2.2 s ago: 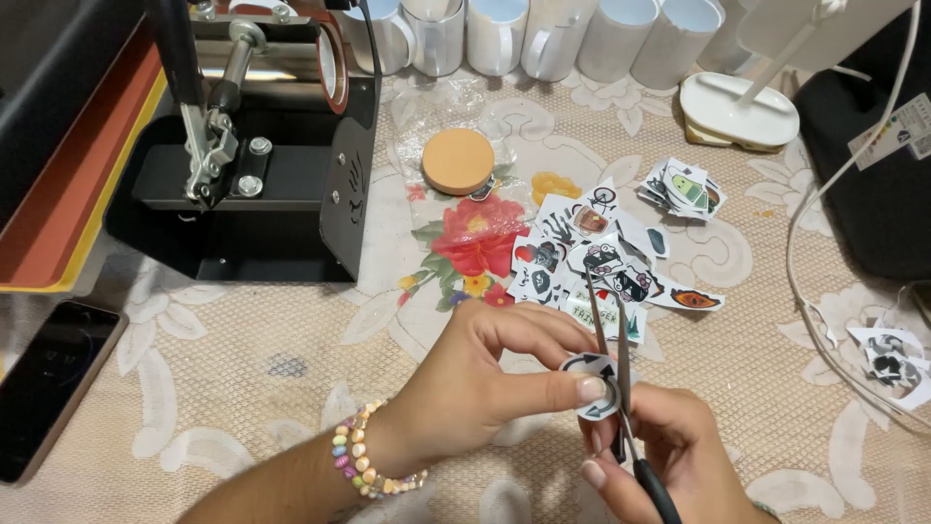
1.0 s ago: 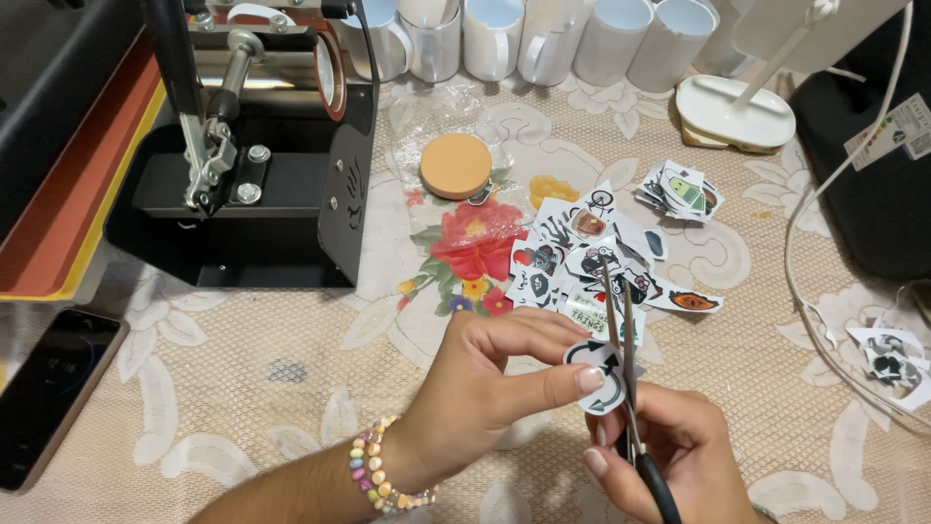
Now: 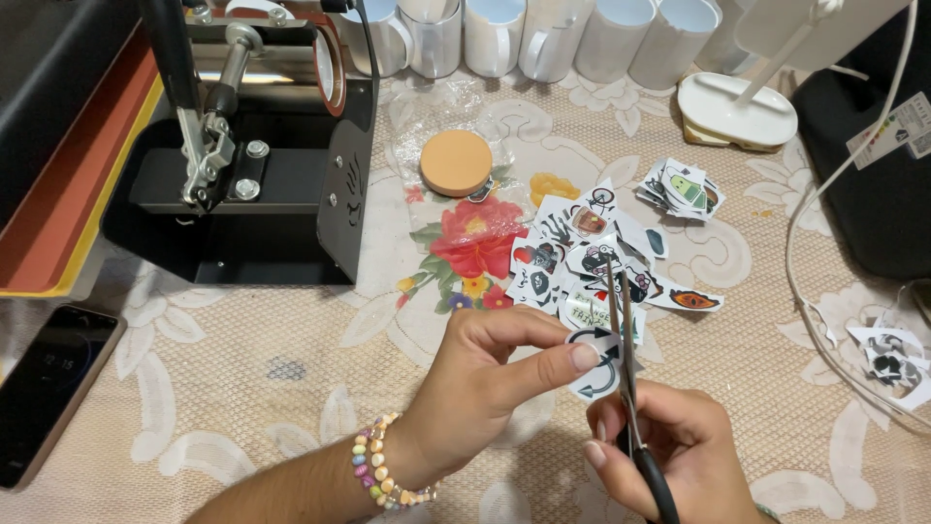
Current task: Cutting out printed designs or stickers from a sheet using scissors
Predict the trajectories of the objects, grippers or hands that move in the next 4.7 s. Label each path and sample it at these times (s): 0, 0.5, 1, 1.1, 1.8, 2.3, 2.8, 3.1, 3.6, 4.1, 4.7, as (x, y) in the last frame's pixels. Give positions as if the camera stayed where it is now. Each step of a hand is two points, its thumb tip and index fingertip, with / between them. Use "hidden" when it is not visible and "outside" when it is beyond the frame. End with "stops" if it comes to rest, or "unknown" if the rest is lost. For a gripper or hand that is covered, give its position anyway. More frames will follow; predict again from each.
black-handled scissors: (630, 415) (631, 412) (628, 408) (627, 408) (629, 405) (631, 407) (657, 399) (634, 406) (617, 440) stops
sticker with circles and arrows: (595, 362) (598, 380) (593, 385) (593, 384) (586, 382) (586, 376) (568, 325) (548, 280) (559, 281) (540, 321) (526, 276)
left hand: (591, 358)/(577, 363) (602, 375)/(589, 379) (597, 382)/(585, 386) (598, 383)/(582, 386) (590, 382)/(573, 372) (590, 373)/(571, 371) (566, 332)/(560, 312) (527, 282)/(538, 289) (536, 282)/(537, 302) (519, 325)/(520, 331) (453, 241)/(450, 239)
right hand: (589, 446)/(614, 451) (589, 448)/(616, 450) (586, 448)/(609, 449) (586, 448)/(611, 453) (588, 451)/(616, 456) (588, 453)/(619, 458) (606, 438)/(634, 440) (610, 453)/(633, 394) (667, 493)/(653, 459) (559, 360)/(561, 353) (548, 289)/(542, 295)

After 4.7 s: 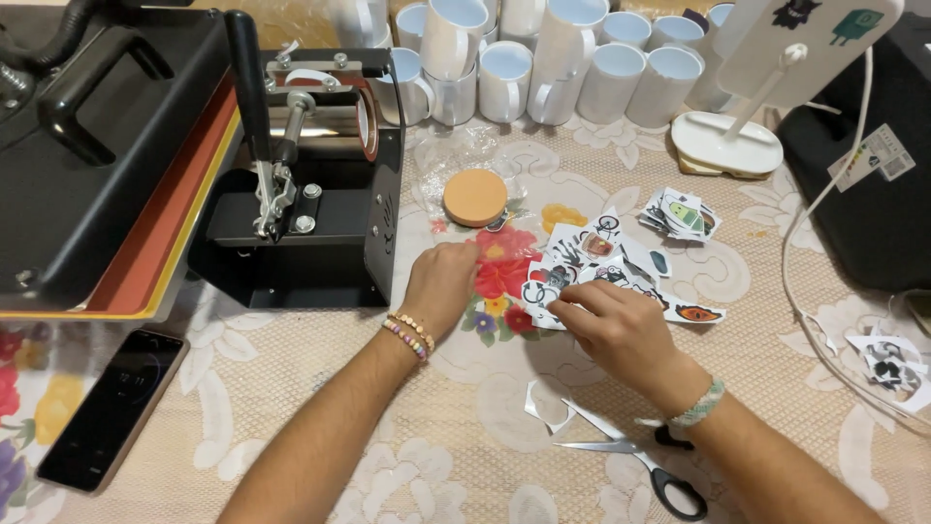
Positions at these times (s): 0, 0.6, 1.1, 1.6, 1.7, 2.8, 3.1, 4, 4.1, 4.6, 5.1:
sticker with circles and arrows: (541, 294) (497, 261) hidden hidden hidden hidden hidden hidden hidden hidden hidden
ring-shaped white paper offcut: (547, 408) (547, 408) (547, 408) (547, 408) (547, 408) (542, 418) (537, 409) outside stops
Stranger Things text sticker: (602, 332) (602, 332) (602, 332) (602, 332) (602, 332) (602, 332) (602, 332) (602, 332) (602, 332) (596, 329) (561, 327)
left hand: (473, 267)/(471, 265) (469, 265)/(479, 260) (463, 257)/(476, 237) (463, 260)/(476, 243) (468, 265)/(475, 260) (536, 421)/(536, 403) (531, 413)/(515, 420) (604, 329)/(603, 323) (602, 334)/(605, 320) (593, 338)/(603, 317) (567, 337)/(572, 323)
right hand: (561, 305)/(556, 310) (511, 282)/(510, 275) (489, 254)/(485, 244) (485, 251)/(474, 227) (523, 300)/(509, 276) (566, 461)/(565, 421) (541, 445)/(556, 431) (799, 406)/(800, 380) (711, 420)/(706, 404) (639, 375)/(642, 371) (877, 352)/(876, 361)

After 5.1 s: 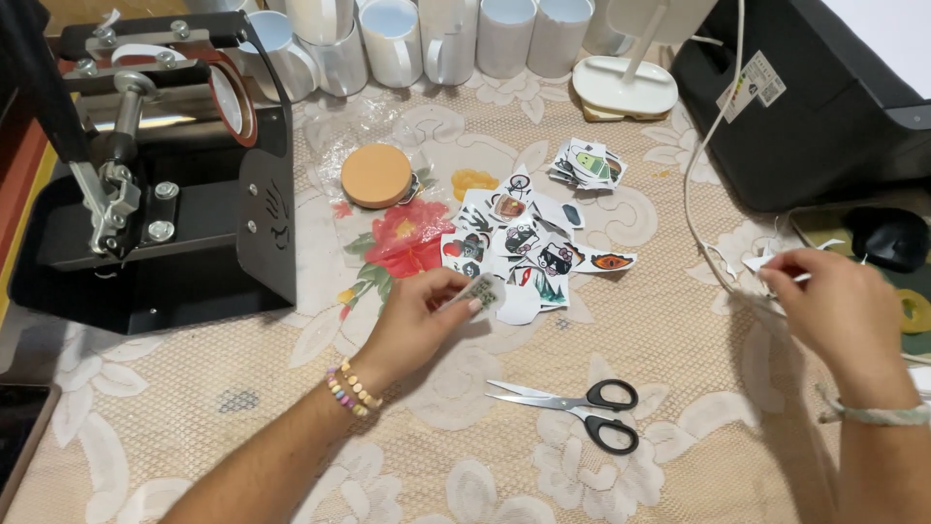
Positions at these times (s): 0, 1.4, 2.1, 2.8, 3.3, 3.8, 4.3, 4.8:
black-handled scissors: (569, 403) (569, 403) (569, 403) (566, 403) (565, 364) (534, 302) (576, 315) (630, 308)
Stranger Things text sticker: (482, 295) (457, 297) (448, 292) (453, 295) (454, 308) (458, 333) (475, 328) (505, 338)
left hand: (481, 306)/(486, 290) (455, 306)/(459, 297) (450, 300)/(453, 297) (460, 314)/(456, 300) (455, 305)/(425, 328) (468, 329)/(465, 316) (499, 337)/(502, 337) (531, 344)/(530, 354)
right hand: (770, 271)/(770, 279) (575, 310)/(577, 308) (716, 262)/(744, 274) (605, 428)/(575, 404) (555, 416)/(545, 365) (492, 350)/(508, 327) (513, 352)/(544, 341) (554, 337)/(589, 330)

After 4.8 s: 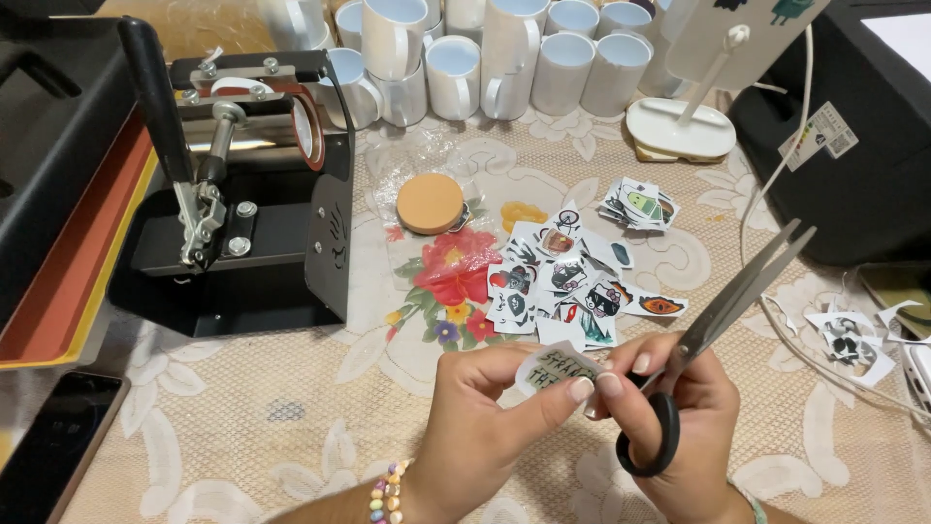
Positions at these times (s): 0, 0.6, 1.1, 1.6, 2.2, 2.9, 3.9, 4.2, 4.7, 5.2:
black-handled scissors: (681, 354) (591, 409) (602, 410) (675, 362) (583, 422) (587, 419) (584, 422) stops
Stranger Things text sticker: (560, 376) (541, 369) (527, 366) (567, 359) (548, 353) (550, 355) (547, 360) stops
left hand: (589, 386)/(587, 395) (563, 371)/(575, 369) (556, 382)/(569, 361) (573, 380)/(535, 412) (557, 376)/(535, 408) (563, 379)/(539, 408) (556, 385)/(534, 403) (553, 387)/(513, 409) (553, 392)/(491, 414) (555, 394)/(499, 416)
right hand: (607, 378)/(643, 374) (542, 451)/(558, 433) (556, 460)/(557, 427) (594, 397)/(636, 400) (537, 460)/(554, 443) (538, 453)/(556, 436) (543, 457)/(542, 428) (543, 459)/(547, 432) (543, 464)/(560, 450) (542, 463)/(558, 448)

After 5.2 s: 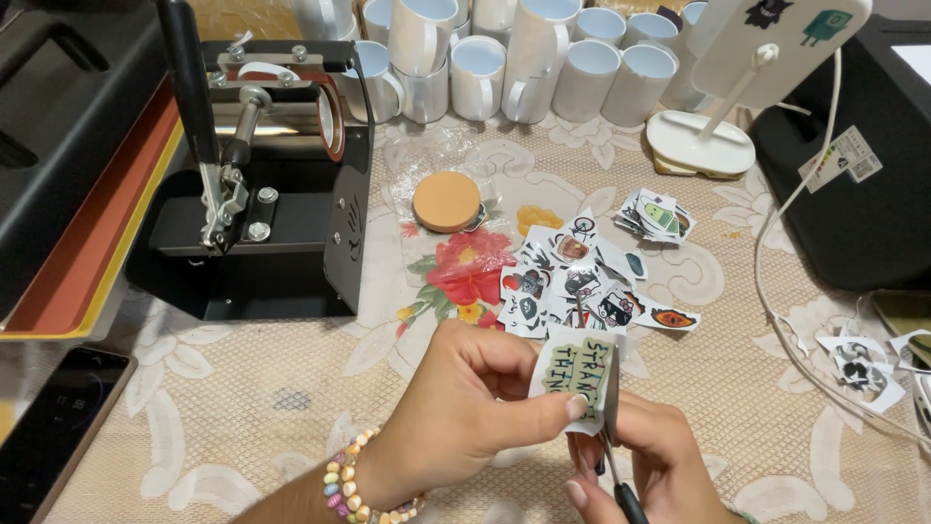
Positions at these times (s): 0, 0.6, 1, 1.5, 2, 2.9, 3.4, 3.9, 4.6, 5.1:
black-handled scissors: (607, 440) (624, 431) (625, 422) (624, 435) (621, 444) (629, 437) (631, 428) (631, 425) (623, 422) (621, 419)
Stranger Things text sticker: (576, 377) (584, 375) (585, 371) (580, 378) (579, 393) (591, 392) (595, 386) (593, 383) (589, 396) (588, 393)
left hand: (581, 405)/(523, 423) (599, 404)/(576, 424) (605, 401)/(599, 418) (588, 408)/(523, 428) (589, 423)/(568, 428) (600, 422)/(587, 423) (606, 417)/(596, 418) (611, 441)/(609, 383) (589, 384)/(582, 390) (588, 381)/(581, 387)
right hand: (561, 474)/(577, 460) (579, 463)/(578, 429) (578, 452)/(585, 440) (577, 461)/(604, 473) (576, 470)/(601, 478) (583, 461)/(584, 451) (588, 456)/(592, 401) (586, 454)/(584, 402) (582, 456)/(572, 401) (582, 452)/(575, 393)

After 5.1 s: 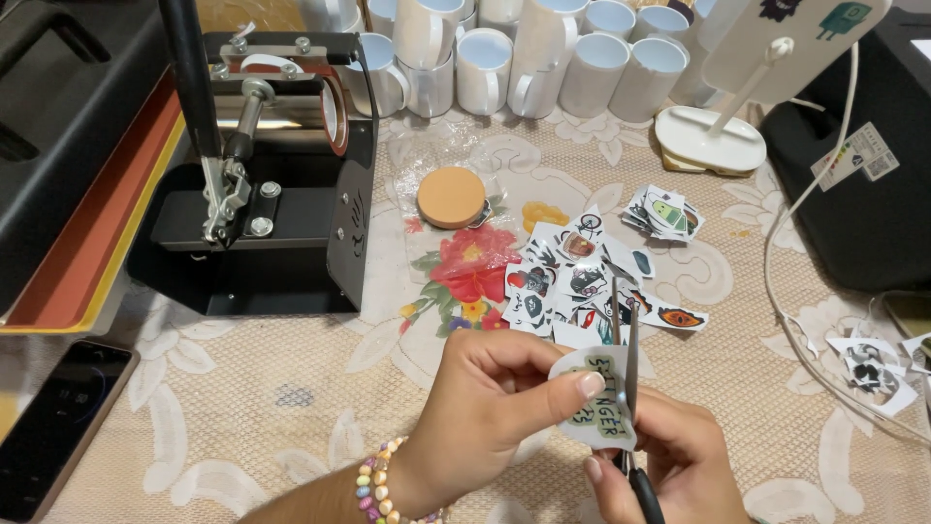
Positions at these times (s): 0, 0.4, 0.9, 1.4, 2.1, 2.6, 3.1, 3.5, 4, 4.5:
black-handled scissors: (628, 422) (633, 425) (630, 439) (628, 445) (631, 447) (647, 436) (647, 432) stops
Stranger Things text sticker: (595, 396) (597, 406) (589, 418) (576, 426) (584, 434) (614, 429) (619, 429) (615, 426) (602, 417) (593, 409)
left hand: (595, 384)/(588, 390) (599, 395)/(592, 400) (598, 409)/(589, 414) (589, 415)/(572, 420) (599, 428)/(582, 428) (614, 419)/(607, 416) (619, 415)/(612, 413) (616, 413)/(612, 410) (606, 406)/(605, 400) (596, 399)/(598, 389)
right hand: (587, 455)/(581, 395) (590, 457)/(580, 394) (591, 462)/(582, 401) (591, 469)/(617, 484) (593, 477)/(614, 480) (602, 463)/(592, 393) (607, 461)/(599, 392) (618, 456)/(590, 396) (603, 463)/(599, 410) (604, 457)/(637, 472)

